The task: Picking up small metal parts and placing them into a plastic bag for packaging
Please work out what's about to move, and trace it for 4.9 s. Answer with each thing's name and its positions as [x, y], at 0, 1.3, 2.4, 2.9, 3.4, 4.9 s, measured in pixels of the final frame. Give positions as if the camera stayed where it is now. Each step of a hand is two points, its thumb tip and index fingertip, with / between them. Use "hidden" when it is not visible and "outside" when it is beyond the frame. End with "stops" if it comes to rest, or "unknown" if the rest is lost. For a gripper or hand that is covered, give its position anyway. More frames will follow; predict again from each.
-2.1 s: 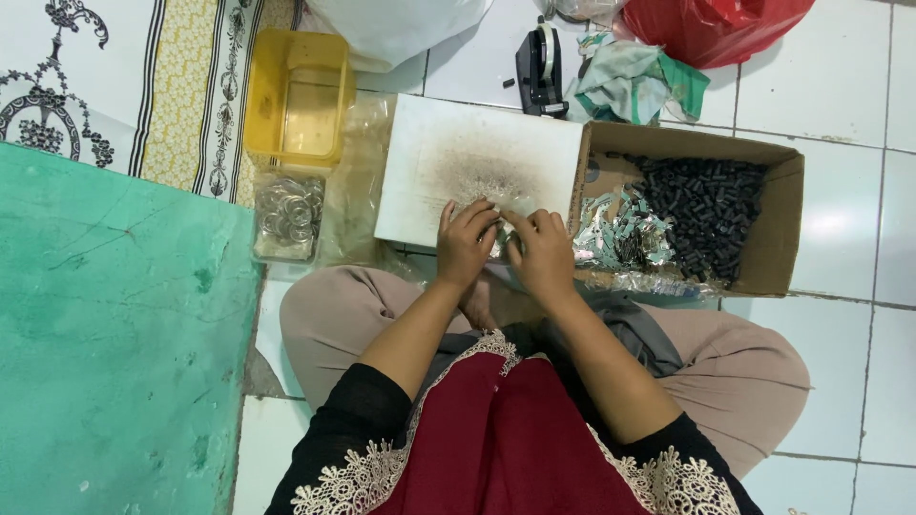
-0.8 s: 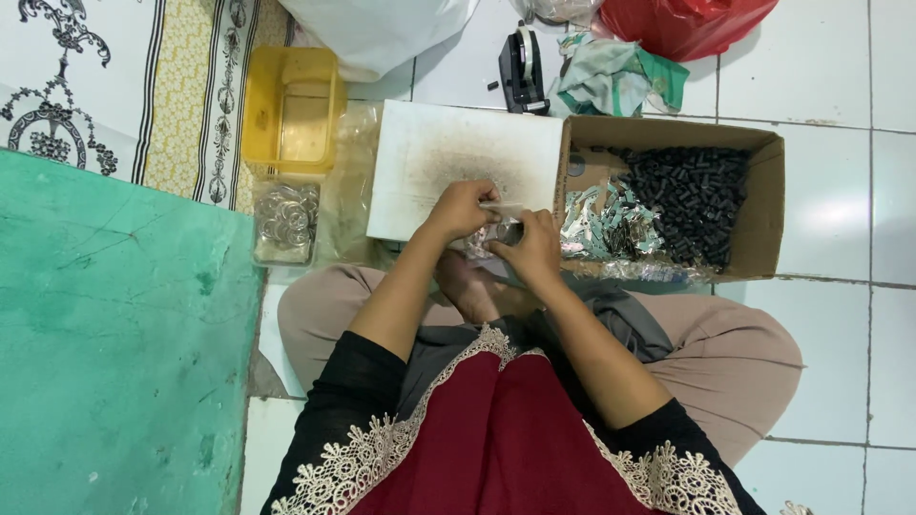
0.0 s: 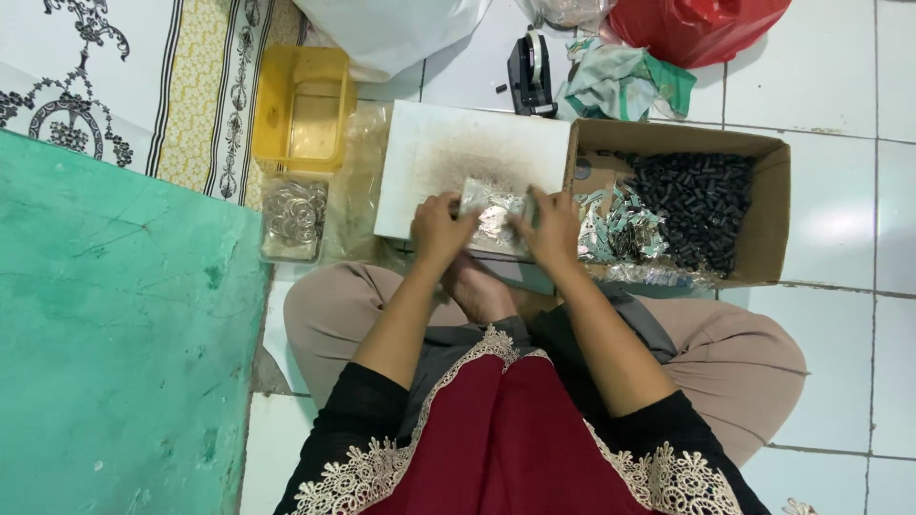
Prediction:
filled clear plastic bag of metal parts: [494, 215] [277, 113] [316, 135] stops
left hand: [481, 216]/[460, 203] [290, 143]/[262, 137] [462, 168]/[462, 151] [567, 241]/[566, 246] [566, 240]/[565, 246] [581, 220]/[574, 215]
right hand: [514, 218]/[530, 193] [326, 127]/[330, 104] [624, 202]/[623, 186] [578, 262]/[577, 241] [576, 257]/[575, 250] [589, 229]/[591, 222]

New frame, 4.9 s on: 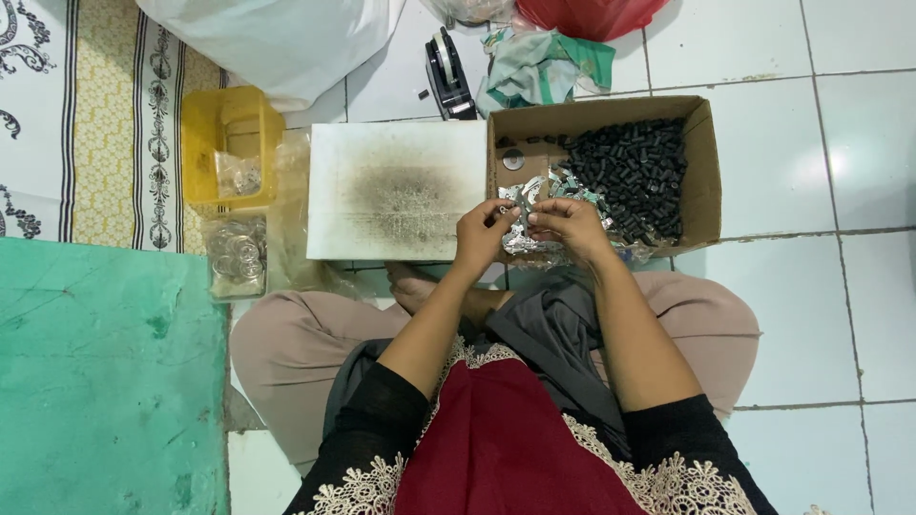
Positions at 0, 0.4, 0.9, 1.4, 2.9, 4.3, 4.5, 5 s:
bunch of small flat metal parts: [521, 215] [507, 217] [421, 209] stops
left hand: [518, 212]/[513, 207] [498, 212]/[493, 208] [408, 205]/[408, 200] [459, 202]/[462, 184] [529, 231]/[535, 218] [523, 198]/[526, 188] [517, 192]/[518, 185] [520, 196]/[517, 181]
right hand: [529, 219]/[532, 211] [514, 222]/[517, 216] [430, 212]/[433, 200] [537, 203]/[537, 192] [544, 225]/[539, 214] [521, 242]/[526, 232] [524, 228]/[526, 223] [556, 192]/[556, 192]

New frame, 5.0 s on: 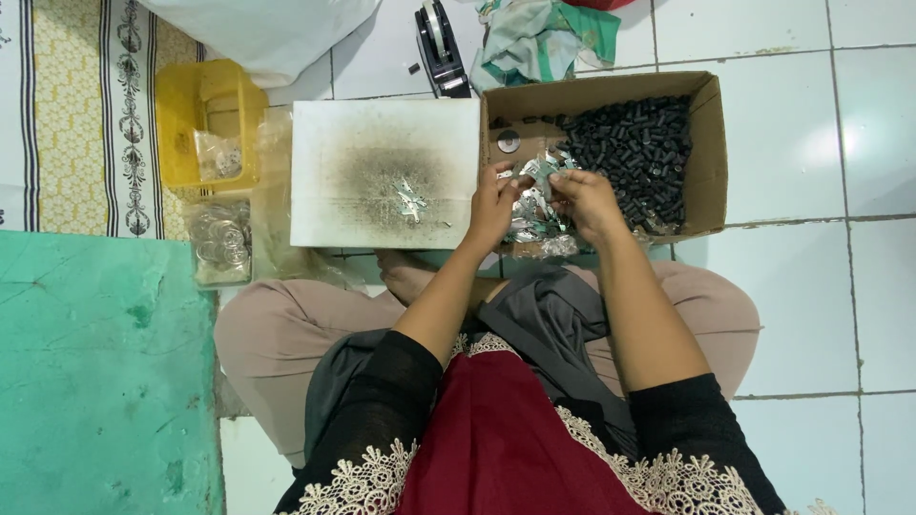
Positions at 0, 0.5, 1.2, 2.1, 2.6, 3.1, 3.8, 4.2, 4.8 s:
bunch of small flat metal parts: [538, 175] [530, 175] [519, 175] [434, 193] [402, 195] [407, 196] [407, 196] [407, 196] hidden
left hand: [512, 181]/[510, 165] [524, 177]/[519, 154] [514, 184]/[500, 158] [435, 198]/[416, 177] [385, 193]/[378, 176] [392, 188]/[385, 169] [514, 217]/[515, 220] [514, 217]/[517, 218] [515, 202]/[515, 197]
right hand: [551, 176]/[551, 176] [543, 173]/[538, 175] [536, 174]/[533, 175] [448, 196]/[449, 194] [416, 197]/[418, 187] [521, 179]/[517, 168] [536, 224]/[533, 208] [533, 220]/[530, 210] [535, 203]/[535, 192]

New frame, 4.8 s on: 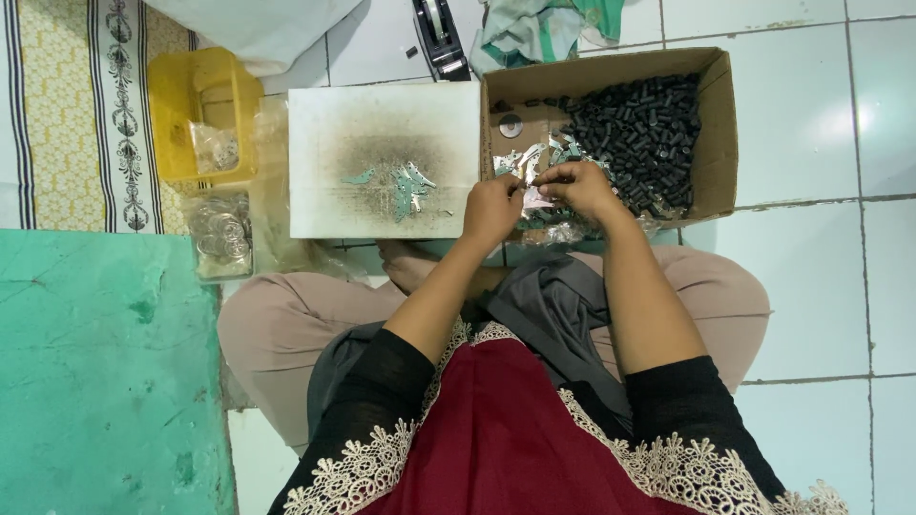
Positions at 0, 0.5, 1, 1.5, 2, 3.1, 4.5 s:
bunch of small flat metal parts: [531, 192] [525, 185] [524, 178] [517, 171] [474, 181] [392, 181] hidden
left hand: [519, 191]/[520, 185] [513, 189]/[512, 171] [516, 188]/[509, 163] [517, 188]/[504, 163] [474, 187]/[463, 162] [450, 183]/[454, 167] [520, 205]/[521, 206]
right hand: [540, 190]/[539, 179] [534, 183]/[534, 171] [533, 176]/[536, 162] [524, 175]/[533, 154] [482, 186]/[491, 160] [498, 165]/[491, 147] [535, 201]/[534, 194]

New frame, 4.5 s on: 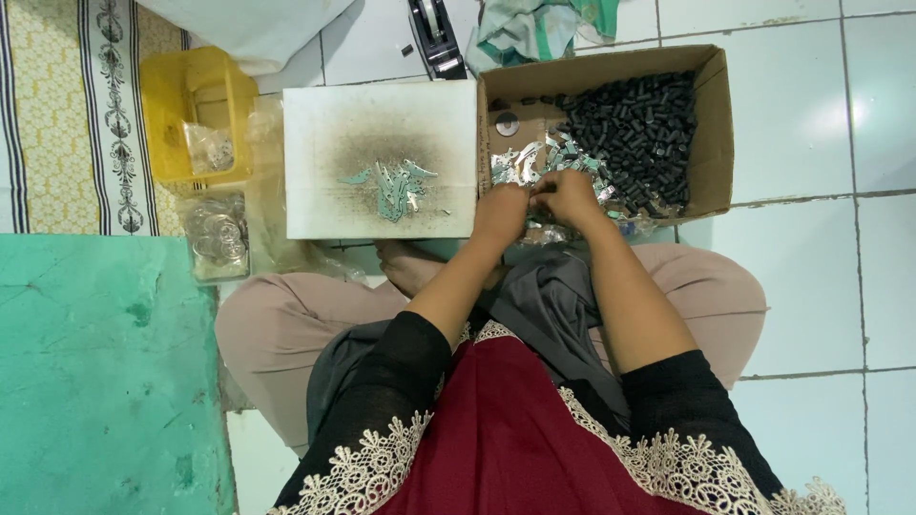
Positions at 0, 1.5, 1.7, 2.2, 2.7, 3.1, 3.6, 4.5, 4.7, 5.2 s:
bunch of small flat metal parts: [534, 196] [416, 172] [398, 185] hidden hidden hidden hidden hidden hidden hidden
bunch of small flat metal parts: hidden hidden hidden hidden hidden [535, 194] [535, 175] [531, 165] stops
left hand: [519, 205]/[519, 206] [425, 182]/[421, 166] [511, 203]/[521, 190] [518, 205]/[518, 210] [517, 208]/[518, 211] [520, 204]/[527, 199] [526, 179]/[524, 155] [529, 169]/[520, 149] [534, 169]/[524, 149] [526, 168]/[516, 148]
right hand: [533, 200]/[532, 193] [495, 159]/[485, 138] [528, 177]/[527, 164] [531, 213]/[531, 210] [531, 219]/[531, 213] [541, 201]/[540, 193] [542, 181]/[547, 161] [539, 165]/[545, 157] [526, 192]/[529, 177] [532, 199]/[534, 178]

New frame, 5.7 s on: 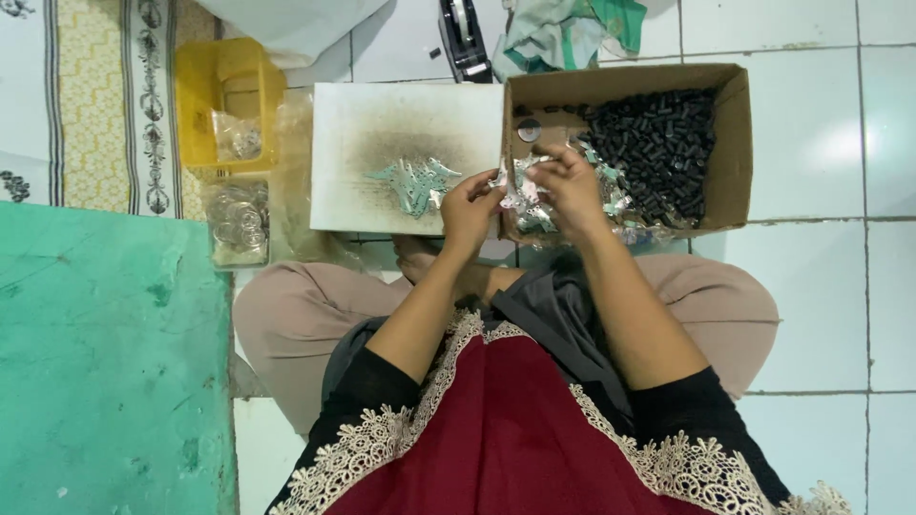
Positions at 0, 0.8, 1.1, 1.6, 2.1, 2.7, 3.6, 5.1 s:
empty clear plastic bag: hidden hidden hidden hidden hidden [266, 190] [271, 187] [340, 187]
bunch of small flat metal parts: [505, 180] [356, 194] [356, 194] hidden hidden hidden hidden hidden
left hand: [504, 187]/[492, 168] [377, 178]/[361, 149] [288, 200]/[273, 185] [287, 206]/[293, 204] [283, 209]/[285, 204] [260, 202]/[266, 201] [197, 189]/[212, 194] [318, 215]/[309, 207]
right hand: [525, 171]/[536, 148] [421, 172]/[417, 149] [365, 182]/[352, 166] [286, 188]/[285, 184] [290, 196]/[296, 192] [274, 167]/[267, 161] [356, 204]/[355, 198] [338, 238]/[342, 183]

